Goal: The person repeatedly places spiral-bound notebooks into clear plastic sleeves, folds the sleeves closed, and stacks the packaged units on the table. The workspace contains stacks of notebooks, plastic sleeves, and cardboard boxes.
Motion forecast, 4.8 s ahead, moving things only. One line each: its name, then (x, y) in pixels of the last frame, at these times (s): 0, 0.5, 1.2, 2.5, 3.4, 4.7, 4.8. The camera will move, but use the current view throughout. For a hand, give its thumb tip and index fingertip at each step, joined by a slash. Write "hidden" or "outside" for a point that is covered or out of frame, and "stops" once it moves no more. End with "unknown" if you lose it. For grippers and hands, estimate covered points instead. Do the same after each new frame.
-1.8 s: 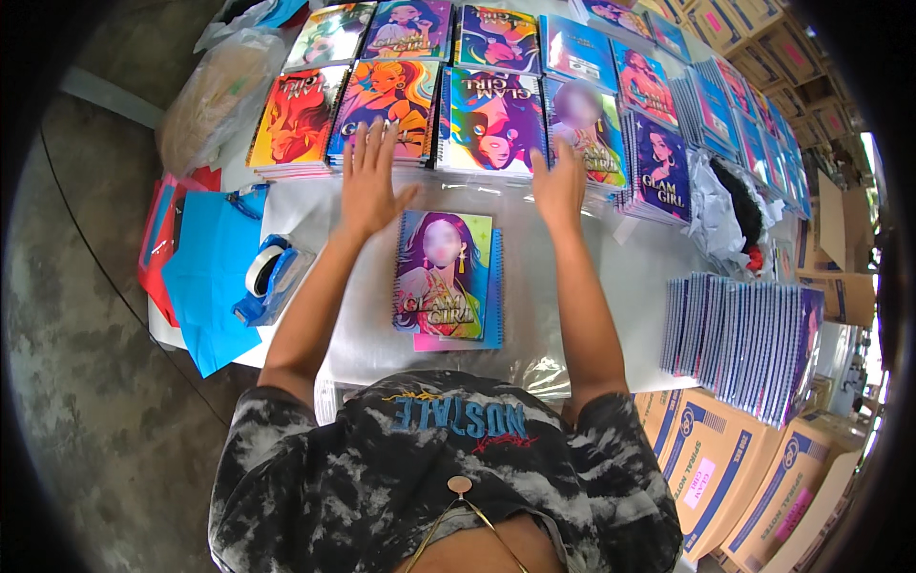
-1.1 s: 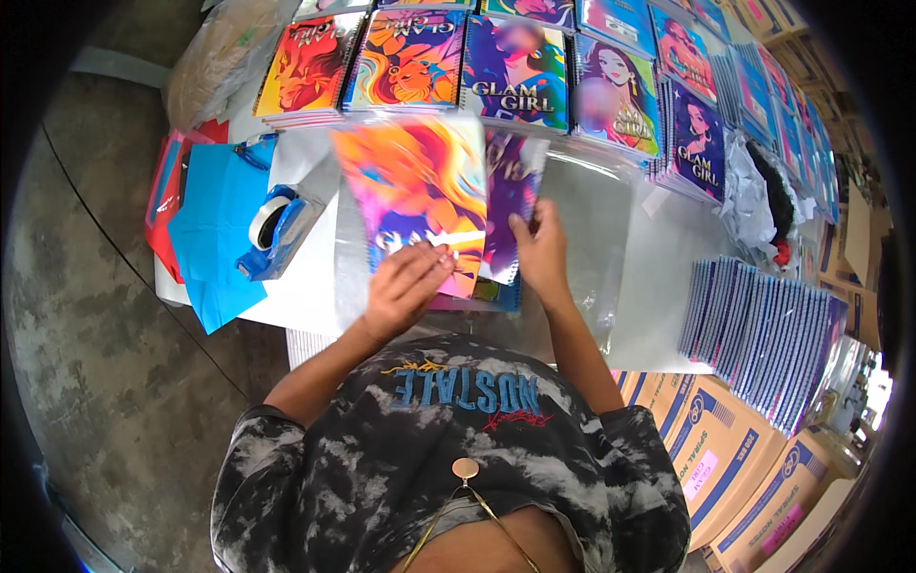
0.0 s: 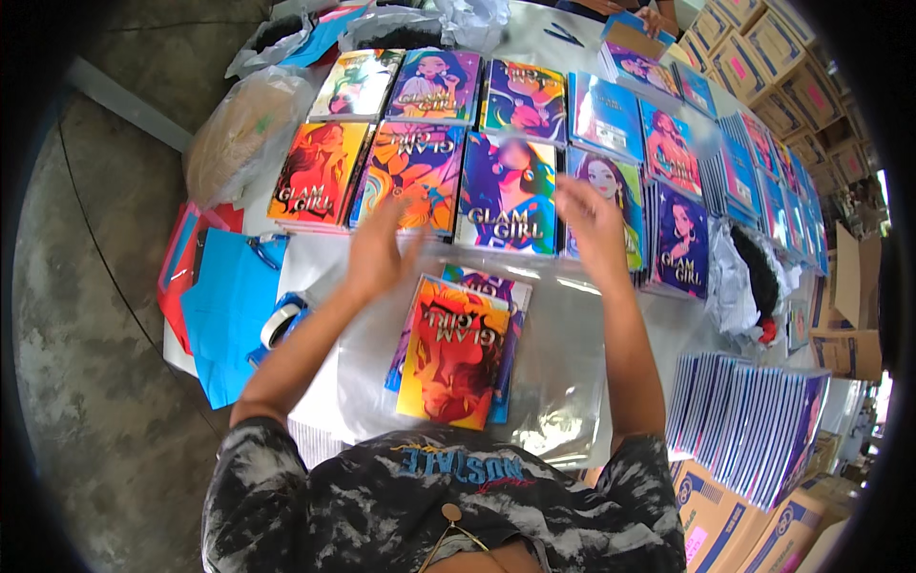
purple and yellow notebook: (524, 99) (516, 101) (632, 142) (453, 359) hidden hidden hidden
cream sunglasses girl notebook: (356, 85) (349, 84) (349, 91) (391, 340) hidden hidden hidden
blue-pink backed notebook with dark swirl front: (605, 115) (605, 115) hidden (590, 118) (453, 332) hidden hidden
left hand: (422, 229)/(414, 197) (386, 83)/(405, 59) (366, 76)/(363, 65) (421, 101)/(366, 83) (444, 363)/(438, 333) (432, 358)/(416, 317) (428, 369)/(410, 323)
right hand: (555, 203)/(557, 187) (508, 131)/(571, 99) (665, 149)/(669, 132) (583, 128)/(635, 130) (538, 286)/(524, 271) (488, 350)/(502, 332) (481, 374)/(514, 341)

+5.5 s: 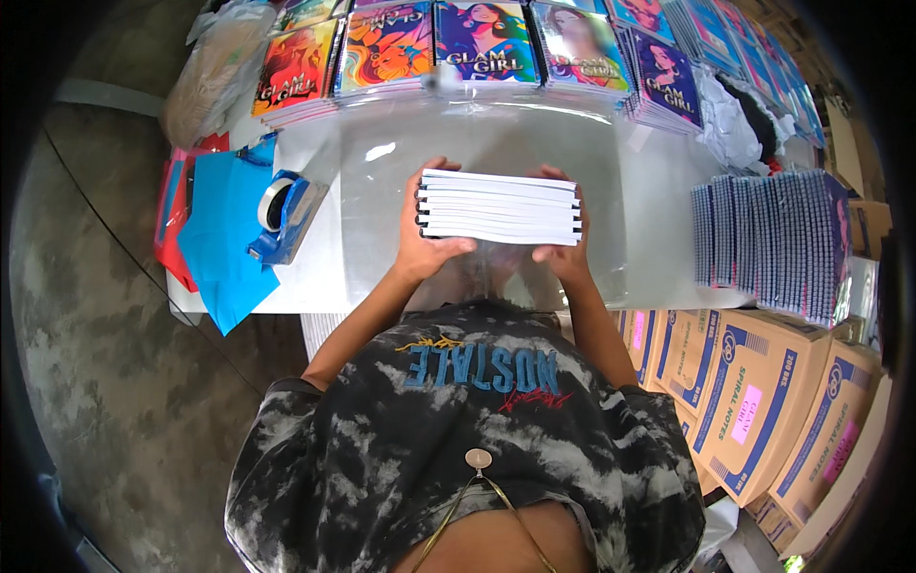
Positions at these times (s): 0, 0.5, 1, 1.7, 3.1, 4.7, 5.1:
stack of spiral notebooks with blue-pink cover: (499, 208) (501, 176) (480, 181) (463, 190) (463, 190) (467, 194) (468, 195)
clear plastic sleeve: (487, 258) (487, 258) (487, 258) (487, 258) (471, 208) (473, 194) (470, 209)
left hand: (476, 250)/(432, 159) (475, 235)/(449, 202) (465, 213)/(440, 217) (384, 193)/(351, 180) (361, 213)/(360, 223) (437, 111)/(425, 94) (453, 194)/(441, 146)
right hand: (532, 256)/(559, 173) (508, 220)/(528, 196) (514, 196)/(522, 208) (573, 210)/(597, 199) (562, 190)/(568, 200) (456, 199)/(466, 200) (452, 199)/(460, 199)

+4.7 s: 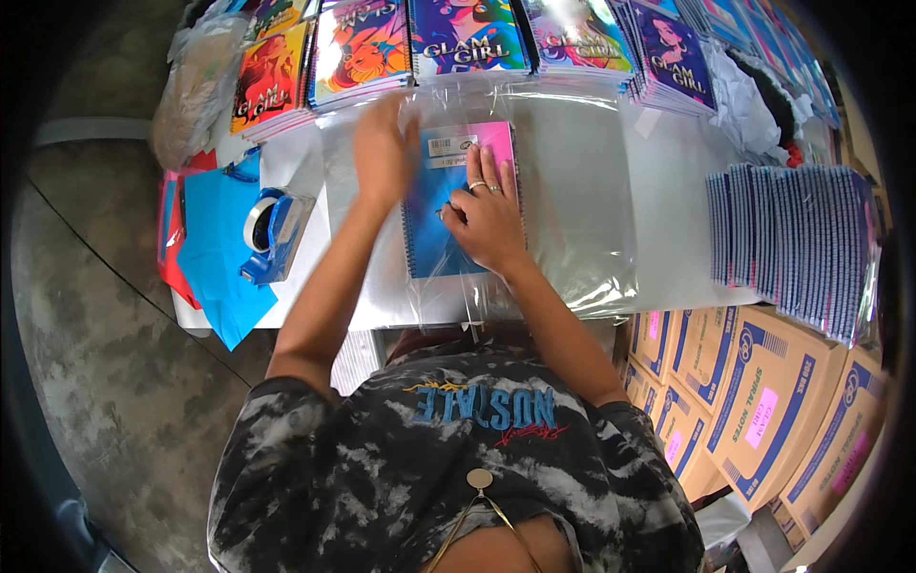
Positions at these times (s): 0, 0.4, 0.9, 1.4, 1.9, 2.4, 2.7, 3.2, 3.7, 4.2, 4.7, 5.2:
stack of spiral notebooks with blue-pink cover: (461, 199) (463, 199) (466, 197) (465, 193) (465, 195) (465, 195) (445, 167) stops
clear plastic sleeve: (461, 208) (465, 219) (469, 220) (466, 213) (467, 217) (467, 206) (450, 214) (448, 195) (441, 198) (450, 188) (445, 206) (449, 206)
blue tape dispenser: (275, 236) (275, 236) (275, 236) (290, 228) (293, 230) (293, 230) (293, 230) (293, 230) (293, 230) (293, 230) (304, 221) (294, 237)
left hand: (418, 112)/(404, 93) (447, 199)/(429, 149) (291, 268)/(273, 269) (274, 252)/(291, 251) (366, 186)/(373, 197) (418, 180)/(401, 159) (382, 194)/(358, 151) (472, 223)/(402, 145) (375, 34)/(376, 18) (429, 243)/(451, 211) (284, 257)/(295, 252) (316, 216)/(342, 229)
right hand: (448, 206)/(461, 205) (444, 206)/(454, 204) (458, 220)/(467, 216) (468, 201)/(443, 140) (465, 209)/(449, 128) (490, 166)/(517, 128) (495, 164)/(526, 111) (459, 200)/(458, 149) (458, 203)/(429, 170) (469, 190)/(459, 188) (466, 191)/(463, 202) (467, 193)/(463, 199)

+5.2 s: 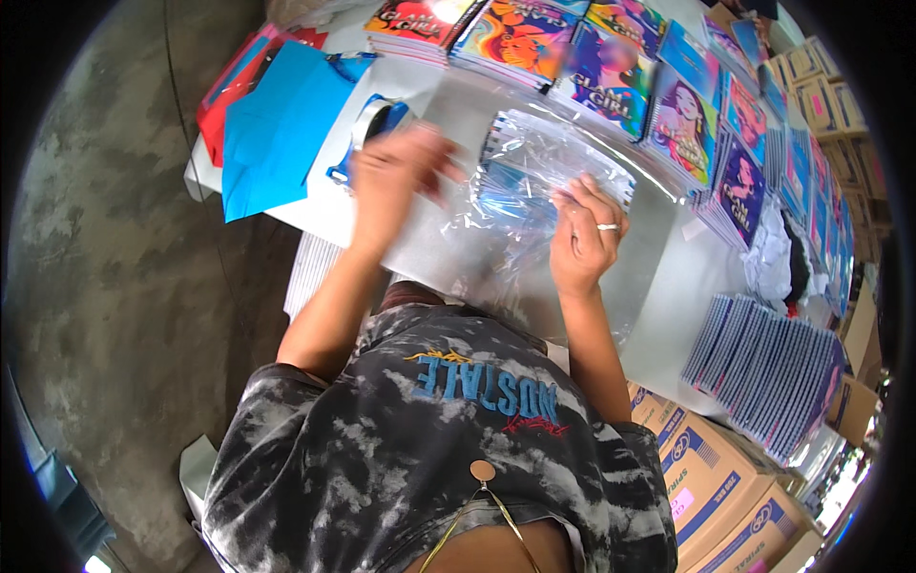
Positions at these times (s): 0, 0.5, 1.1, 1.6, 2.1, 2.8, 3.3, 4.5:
stack of spiral notebooks with blue-pink cover: (551, 172) (541, 171) (531, 152) (541, 163) (536, 146) (529, 151) (531, 144) (533, 142)
clear plastic sleeve: (532, 201) (511, 200) (525, 182) (543, 172) (537, 157) stops
left hand: (436, 137)/(442, 162) (538, 246)/(527, 259) (508, 170)/(489, 116) (423, 34)/outside (468, 138)/(461, 105) (537, 80)/(553, 48) (528, 174)/(555, 169) (523, 169)/(520, 195)
right hand: (559, 198)/(557, 201) (521, 175)/(545, 117) (549, 183)/(591, 142) (518, 269)/(520, 226) (505, 154)/(519, 115) (525, 182)/(533, 150) (556, 171)/(563, 147) (546, 174)/(547, 182)

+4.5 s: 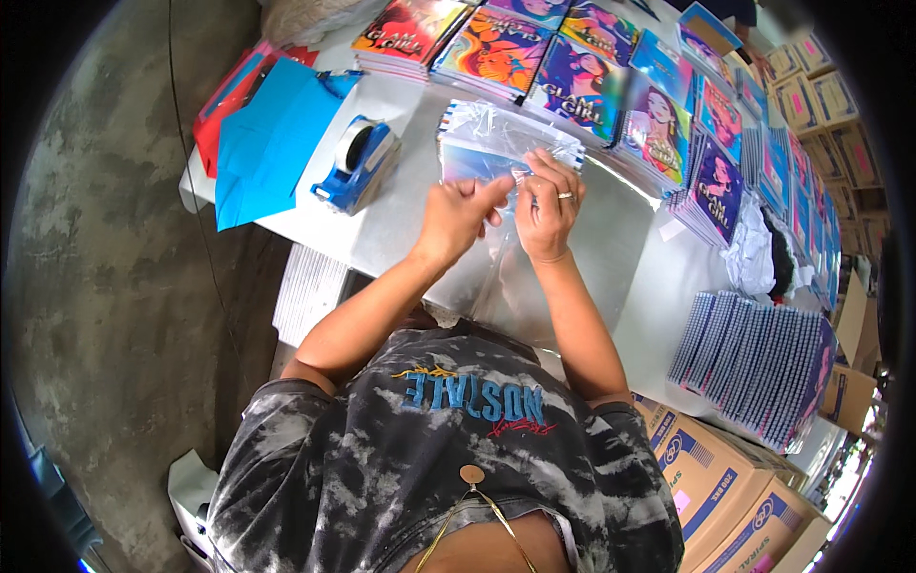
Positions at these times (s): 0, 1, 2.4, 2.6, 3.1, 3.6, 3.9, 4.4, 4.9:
stack of spiral notebooks with blue-pink cover: (508, 148) (841, 381) (828, 397) stops
clear plastic sleeve: (508, 158) (837, 393) stops
blue-pink spiral notebook: hidden hidden (631, 309) (572, 257) (569, 210) stops
lime green Glam Girl notebook: (655, 129) hidden (663, 124) (617, 102) (504, 216) (504, 216) (504, 216) hidden hidden
dark purple and teal notebook: (577, 89) (577, 89) (577, 89) (577, 89) (577, 89) (587, 98) (603, 84) (562, 188) (562, 188)
red and yellow notebook: (409, 29) (409, 29) (409, 29) (409, 29) (409, 29) (414, 30) outside (503, 203) (503, 203)
orange-haired girl notebook: (492, 53) (492, 53) (492, 53) (492, 53) (492, 53) (492, 53) (492, 53) (492, 53) (517, 206)
left hand: (497, 171)/(495, 196) (831, 304)/(875, 297) (637, 138)/(641, 127) (572, 145)/(593, 128) (445, 186)/(447, 157) (395, 27)/(364, 12) outside (469, 142)/(465, 103) (501, 247)/(500, 209)
right hand: (520, 176)/(520, 182) (812, 454)/(846, 475) (648, 329)/(637, 308) (604, 256)/(591, 244) (598, 122)/(611, 111) (546, 80)/(585, 73) (617, 129)/(611, 97) (589, 194)/(582, 165) (616, 179)/(624, 164)

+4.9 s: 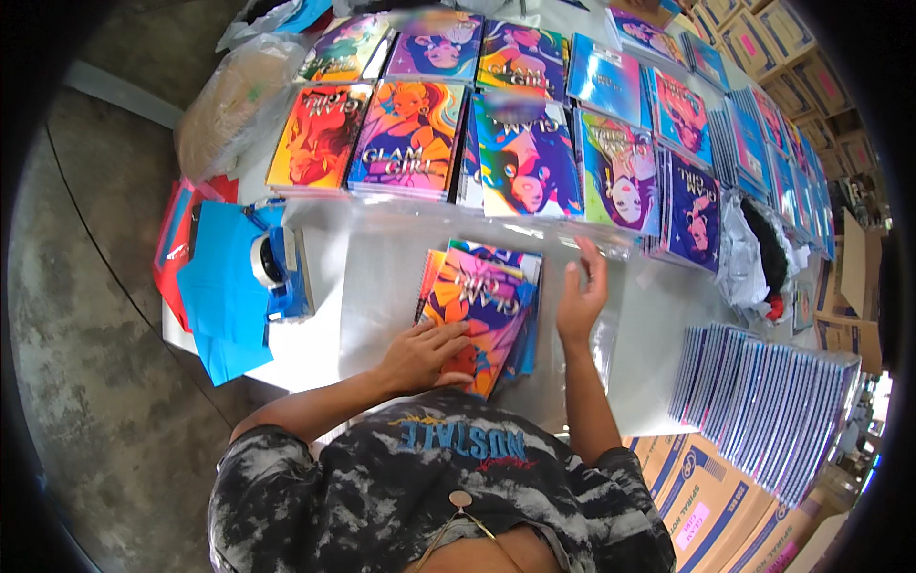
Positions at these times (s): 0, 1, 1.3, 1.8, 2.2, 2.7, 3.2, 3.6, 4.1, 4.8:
orange-haired girl notebook: (475, 322) (489, 301) hidden hidden hidden hidden hidden hidden hidden hidden
cream sunglasses girl notebook: (346, 49) (446, 301) (459, 316) (459, 316) (459, 316) (459, 316) (459, 316) (459, 316) (459, 316) hidden
purple and yellow notebook: (521, 60) (524, 69) (532, 59) (561, 56) (504, 85) (696, 164) (720, 350) (482, 315) (515, 283) (515, 283)
violet Glam Girl notebook: (434, 47) (434, 47) (434, 47) (431, 45) (438, 47) (448, 50) (457, 267) (359, 298) (457, 310) (470, 318)
left hand: (469, 370)/(460, 329) (410, 311)/(395, 308) (415, 227)/(393, 225) (461, 39)/(446, 30) (432, 33)/(428, 21) (498, 64)/(476, 42) (416, 256)/(441, 242) (346, 315)/(352, 301) (425, 319)/(397, 280) (444, 333)/(416, 288)
right hand: (575, 257)/(582, 235) (478, 69)/(525, 44) (477, 72)/(527, 47) (595, 50)/(591, 38) (572, 111)/(575, 98) (706, 217)/(722, 200) (713, 401)/(727, 393) (528, 355)/(501, 348) (517, 335)/(536, 298) (579, 80)/(608, 79)

